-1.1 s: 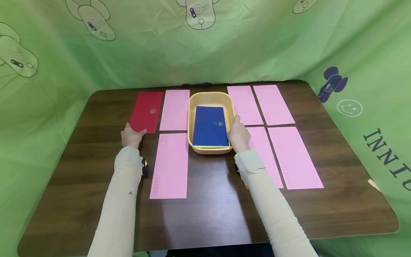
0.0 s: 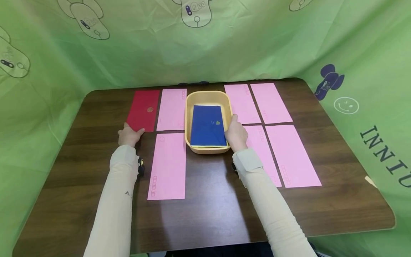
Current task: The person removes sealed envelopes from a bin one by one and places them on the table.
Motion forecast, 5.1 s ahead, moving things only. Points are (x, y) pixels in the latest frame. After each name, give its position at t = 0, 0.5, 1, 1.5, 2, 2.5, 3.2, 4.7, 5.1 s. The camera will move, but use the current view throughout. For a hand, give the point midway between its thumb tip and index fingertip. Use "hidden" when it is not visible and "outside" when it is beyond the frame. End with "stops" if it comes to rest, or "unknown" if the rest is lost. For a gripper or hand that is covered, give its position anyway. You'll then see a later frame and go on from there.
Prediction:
dark blue envelope: (208, 125) (208, 125) (208, 125) (208, 125) (208, 125) (207, 125) (199, 121) (128, 161) (128, 163)
left hand: (136, 126) (135, 120) (174, 110) (198, 129) (201, 135) (200, 132) (187, 125) (109, 172) (116, 177)

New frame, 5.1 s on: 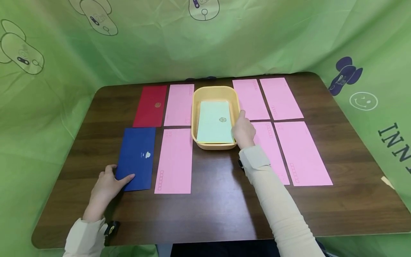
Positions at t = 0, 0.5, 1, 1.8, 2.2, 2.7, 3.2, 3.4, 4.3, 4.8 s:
left hand: (125, 172) (128, 173) (128, 172) (129, 173) (129, 173) (129, 173) (129, 173) (129, 173) (128, 167) (160, 142)

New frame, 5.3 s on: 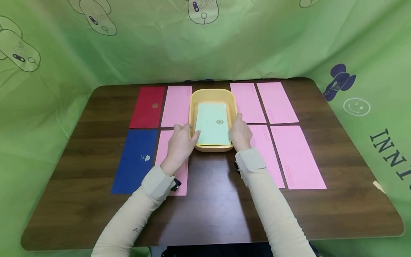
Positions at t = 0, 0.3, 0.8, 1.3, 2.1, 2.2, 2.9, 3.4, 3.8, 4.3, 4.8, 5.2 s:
mint green envelope: (213, 124) (213, 124) (212, 124) (213, 123) (213, 121) (212, 121) (210, 115) (186, 102) (156, 103) (123, 110) (108, 122) (106, 125)
left hand: (199, 130) (205, 134) (206, 139) (206, 138) (204, 126) (204, 126) (200, 126) (174, 118) (142, 119) (108, 125) (90, 136) (92, 142)

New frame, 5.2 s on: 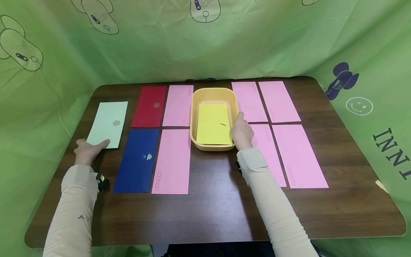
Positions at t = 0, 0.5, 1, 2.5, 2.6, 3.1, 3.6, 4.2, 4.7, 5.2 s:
left hand: (94, 141) (97, 143) (99, 143) (101, 143) (98, 141) (118, 108) (185, 112) (197, 115) stops

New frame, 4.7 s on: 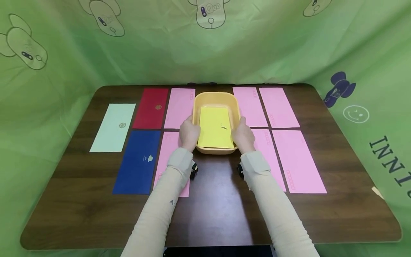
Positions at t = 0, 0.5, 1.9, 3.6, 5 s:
yellow envelope: (215, 127) (215, 127) (219, 123) (324, 130) (317, 128)
right hand: (243, 123) (238, 119) (240, 128) (358, 143) (345, 142)

